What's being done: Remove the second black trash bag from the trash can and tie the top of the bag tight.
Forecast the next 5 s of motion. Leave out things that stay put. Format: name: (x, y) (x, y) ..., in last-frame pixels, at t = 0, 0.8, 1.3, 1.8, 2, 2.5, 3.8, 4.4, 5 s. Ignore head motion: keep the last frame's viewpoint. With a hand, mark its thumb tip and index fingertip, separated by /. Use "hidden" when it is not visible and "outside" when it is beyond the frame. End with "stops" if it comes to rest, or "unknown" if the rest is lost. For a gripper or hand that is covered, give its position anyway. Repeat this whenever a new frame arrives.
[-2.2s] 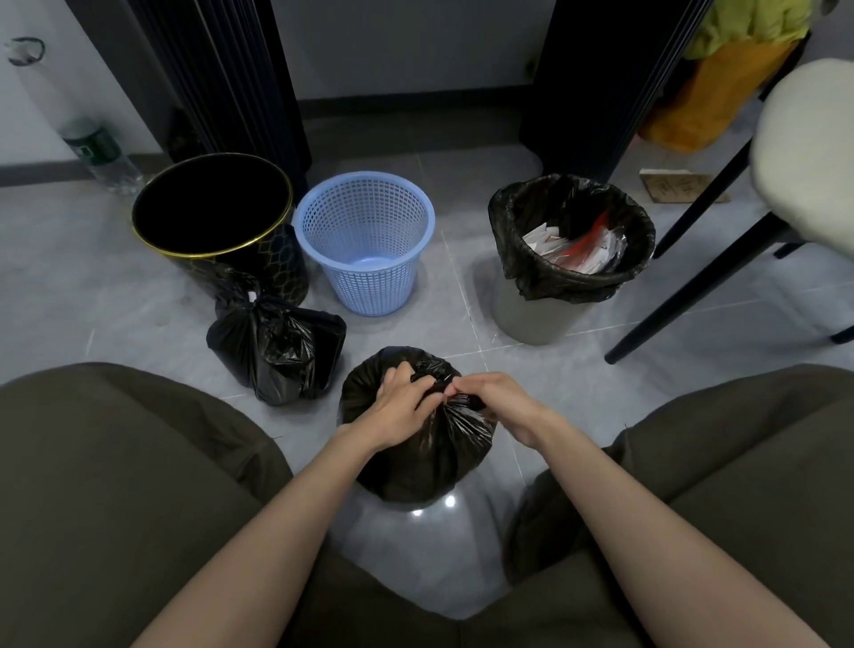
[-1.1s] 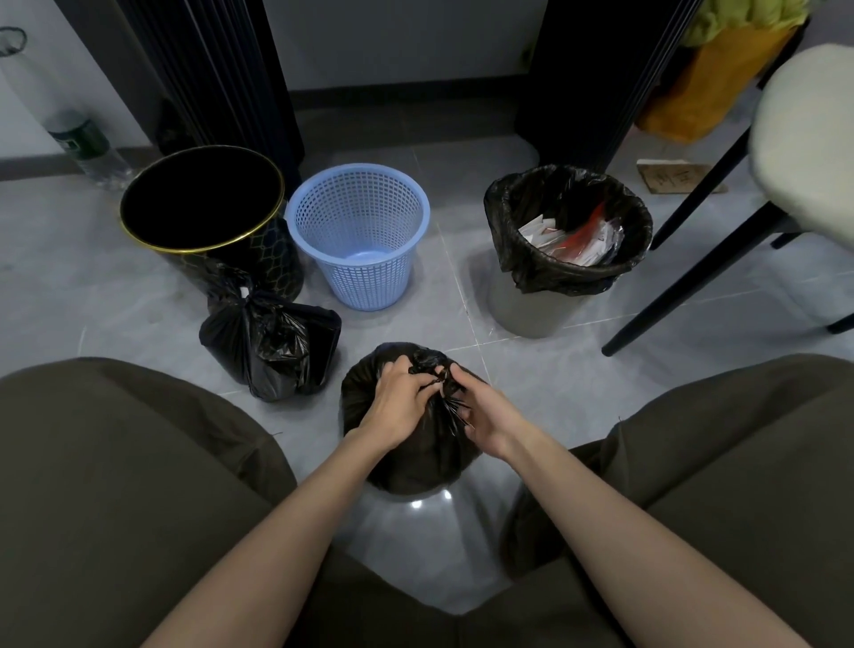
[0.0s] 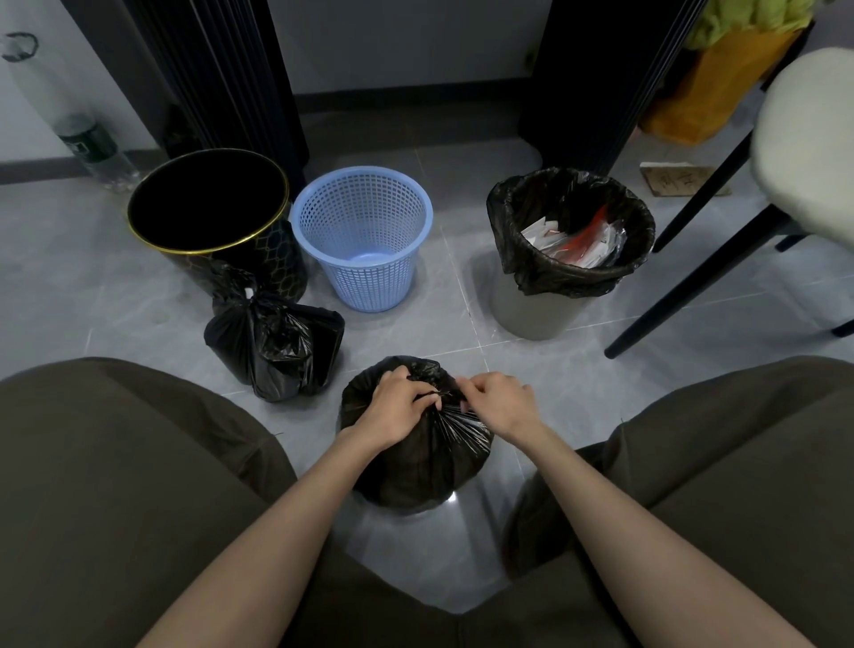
round knotted black trash bag: (416, 438) (415, 436) (424, 435) (425, 436) (423, 436) (424, 435) (431, 432) (431, 430) (440, 435)
left hand: (437, 392)/(443, 403) (408, 377)/(425, 366) (401, 364)/(405, 367) (431, 377)/(432, 376) (424, 377)/(425, 372) (436, 380)/(431, 379) (396, 382)/(398, 380) (420, 372)/(421, 385) (431, 380)/(421, 387)
right hand: (459, 374)/(467, 410) (455, 382)/(447, 363) (457, 372)/(459, 373) (444, 382)/(437, 391) (426, 384)/(420, 378) (451, 364)/(440, 368) (465, 387)/(454, 384) (475, 372)/(465, 378) (477, 372)/(464, 371)

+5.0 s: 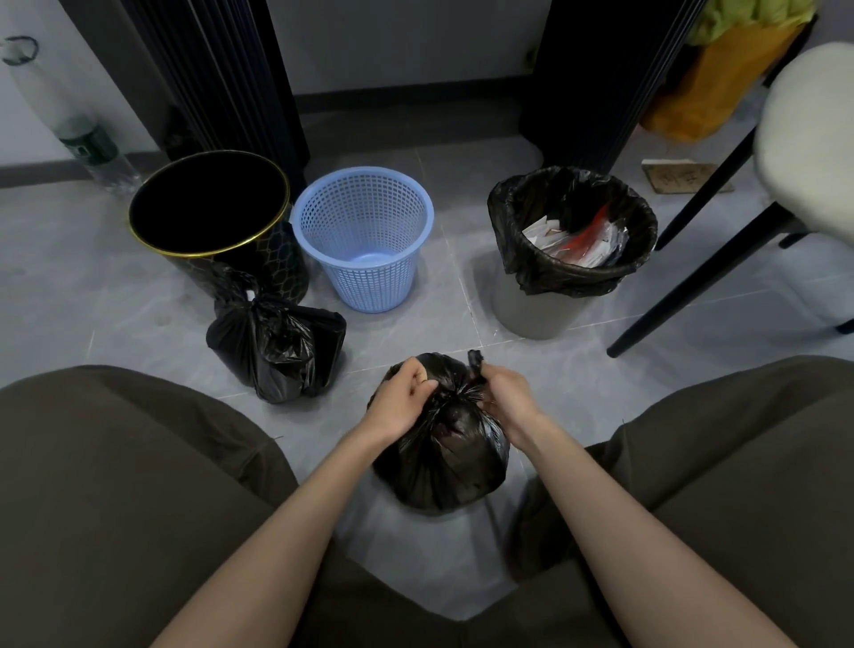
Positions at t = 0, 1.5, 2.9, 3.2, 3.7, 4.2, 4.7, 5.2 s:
round knotted black trash bag: (442, 436) (425, 433) (432, 437) (433, 435) (432, 433) (433, 434) (434, 431) (433, 440)
left hand: (433, 381)/(423, 388) (389, 380)/(409, 382) (422, 398)/(422, 402) (417, 427)/(420, 423) (406, 419)/(421, 398) (430, 414)/(422, 417) (404, 384)/(454, 359) (425, 404)/(435, 404)
right hand: (478, 372)/(465, 372) (424, 392)/(413, 398) (444, 389)/(438, 393) (434, 401)/(441, 398) (434, 411)/(439, 398) (438, 407)/(438, 396) (456, 417)/(445, 406) (460, 393)/(461, 385)

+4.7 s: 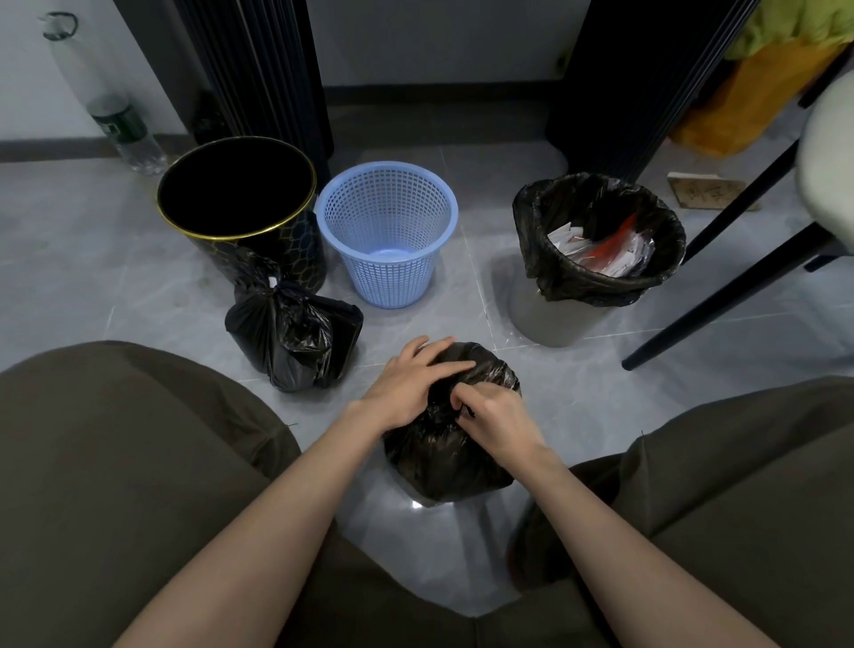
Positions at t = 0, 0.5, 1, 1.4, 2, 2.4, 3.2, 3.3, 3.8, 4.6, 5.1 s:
round knotted black trash bag: (448, 432) (447, 440) (432, 451) (432, 451) (432, 453) (431, 454) (433, 454) (433, 454) (435, 457) (434, 454) (422, 472)
left hand: (421, 382)/(474, 360) (440, 403)/(450, 404) (428, 392)/(433, 408) (439, 385)/(433, 408) (440, 408)/(437, 404) (441, 412)/(440, 407) (424, 406)/(424, 415) (424, 402)/(428, 410) (433, 417)/(429, 430) (417, 401)/(416, 407) (396, 418)/(401, 413)
right hand: (472, 419)/(461, 407) (478, 395)/(480, 387) (465, 411)/(454, 396) (456, 408)/(448, 393) (446, 409)/(445, 397) (443, 412)/(444, 400) (456, 409)/(464, 408) (458, 408)/(467, 409) (455, 408)/(465, 409) (467, 409)/(469, 404) (429, 450)/(417, 422)

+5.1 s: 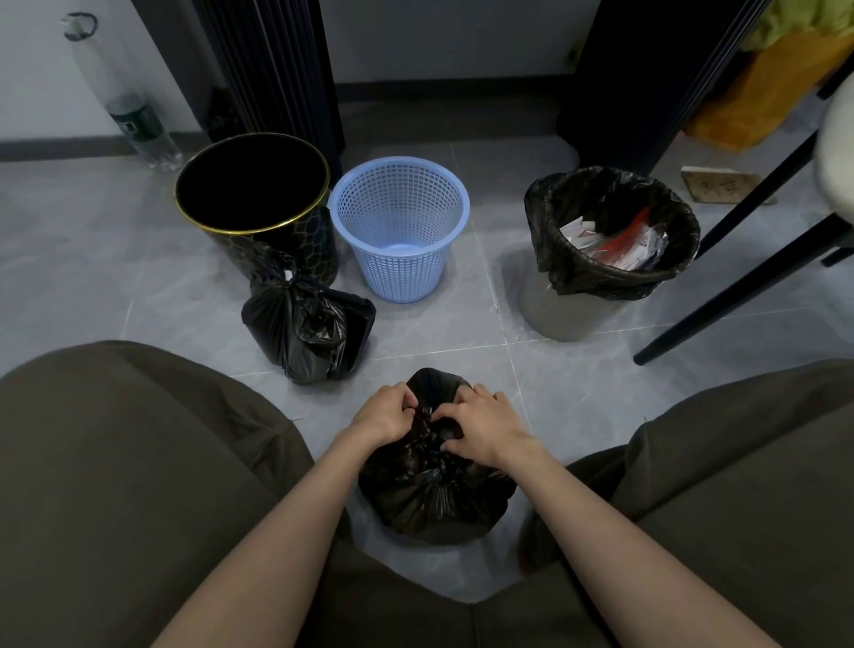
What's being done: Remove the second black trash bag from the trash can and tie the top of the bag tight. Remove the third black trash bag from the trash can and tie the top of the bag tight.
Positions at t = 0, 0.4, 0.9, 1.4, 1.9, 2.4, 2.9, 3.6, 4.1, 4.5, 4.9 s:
round knotted black trash bag: (435, 461) (434, 463) (445, 441) (437, 324) (420, 298) (429, 287) (439, 282) stops
black trash bag with paper waste: (611, 234) (611, 234) (611, 234) (611, 234) (611, 234) (611, 234) (611, 231) (595, 272) (580, 300) (582, 304) (587, 301)
beige plastic trash can: (575, 309) (575, 309) (575, 309) (575, 309) (575, 309) (575, 309) (571, 308) (558, 352) (551, 377) stops
left hand: (409, 408)/(414, 404) (403, 410)/(412, 409) (397, 373)/(407, 367) (407, 329)/(412, 310) (400, 294)/(405, 281) (427, 277)/(426, 259) (521, 233)/(525, 216) (529, 312)/(532, 311) (521, 330)/(531, 332) (506, 320)/(507, 321) (514, 318)/(515, 314)
right hand: (442, 440)/(430, 413) (453, 459)/(415, 444) (461, 400)/(451, 391) (454, 314)/(452, 314) (433, 290)/(428, 285) (469, 286)/(459, 270) (614, 288)/(607, 258) (611, 328)/(603, 323) (603, 358)/(597, 349) (611, 360)/(630, 353) (593, 368)/(588, 366)

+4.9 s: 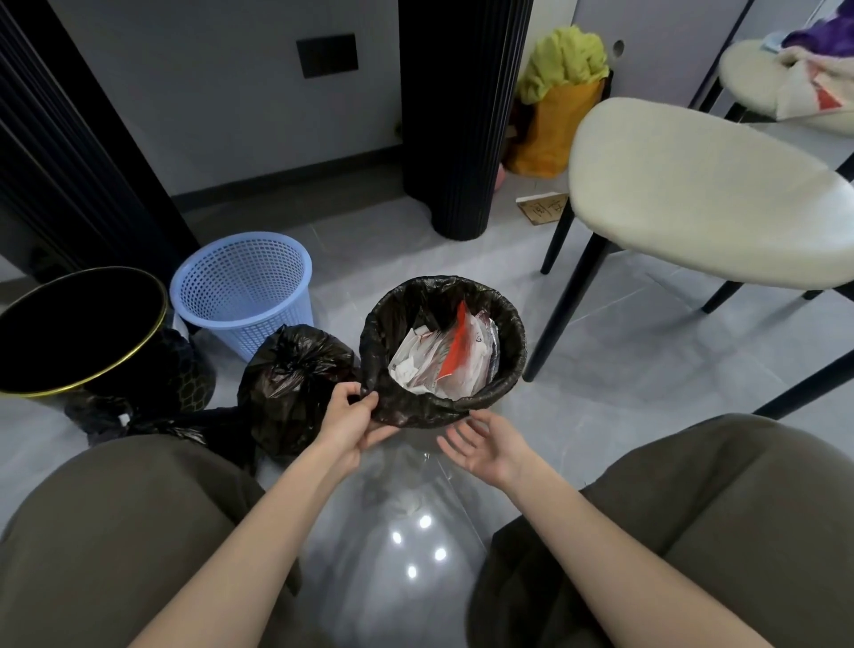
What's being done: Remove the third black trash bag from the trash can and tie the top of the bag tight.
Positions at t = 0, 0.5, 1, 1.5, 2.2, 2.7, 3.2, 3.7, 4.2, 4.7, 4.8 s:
black trash bag with paper waste: (442, 351) (447, 337) (447, 340) (447, 342) (442, 337) (437, 365) (432, 390) (440, 389) (448, 382) (454, 373) (453, 372)
beige plastic trash can: (438, 434) (438, 434) (438, 434) (438, 434) (438, 434) (438, 434) (438, 434) (438, 434) (455, 369) stops
left hand: (374, 393)/(370, 390) (383, 375)/(378, 372) (375, 328)/(378, 357) (367, 334)/(367, 341) (370, 317)/(370, 325) (359, 358)/(396, 359) (372, 400)/(406, 410) (362, 380)/(369, 368) (386, 387)/(391, 397) (399, 392)/(402, 402) (399, 389)/(403, 395)
right hand: (461, 415)/(457, 414) (523, 371)/(522, 365) (518, 301)/(539, 305) (538, 328)/(533, 333) (474, 310)/(478, 322) (467, 322)/(467, 341) (419, 418)/(397, 357) (403, 389)/(415, 389) (435, 374)/(411, 359) (453, 382)/(451, 375) (458, 370)/(448, 370)

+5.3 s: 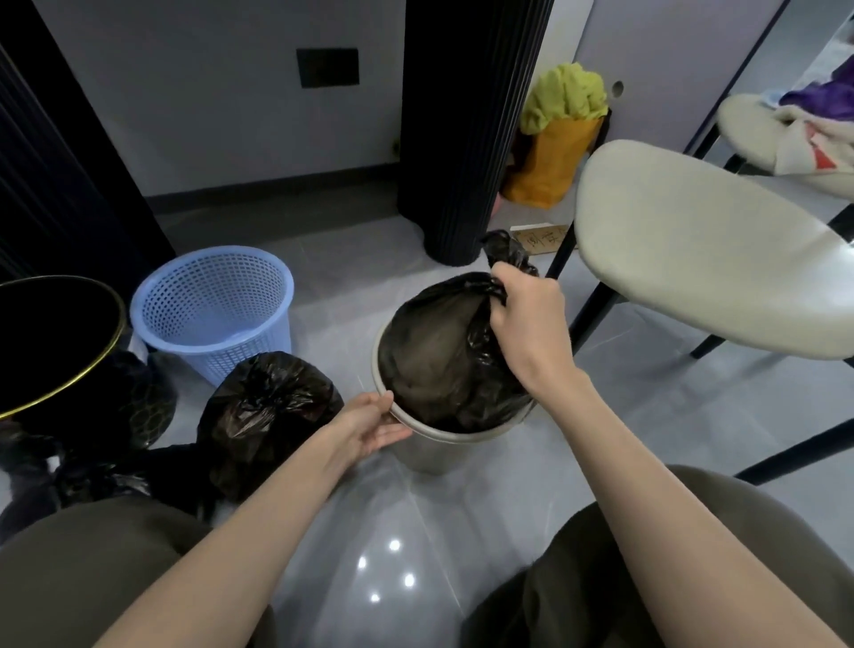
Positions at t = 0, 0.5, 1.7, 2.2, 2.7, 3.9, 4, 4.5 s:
black trash bag with paper waste: (456, 350) (544, 310) (384, 538) (388, 524) (375, 506) (374, 514) (373, 517) (356, 568)
beige plastic trash can: (443, 421) (409, 315) stops
left hand: (395, 396)/(398, 404) (393, 331)/(405, 326) (351, 471)/(350, 432) (357, 462)/(345, 463) (248, 442)/(249, 436) (197, 457)/(215, 436) (196, 459)/(217, 438) (219, 458)/(236, 444)
right hand: (506, 297)/(503, 302) (560, 216)/(567, 223) (359, 469)/(359, 444) (386, 452)/(388, 406) (474, 424)/(466, 414) (347, 541)/(342, 400) (355, 521)/(351, 406) (285, 540)/(293, 470)

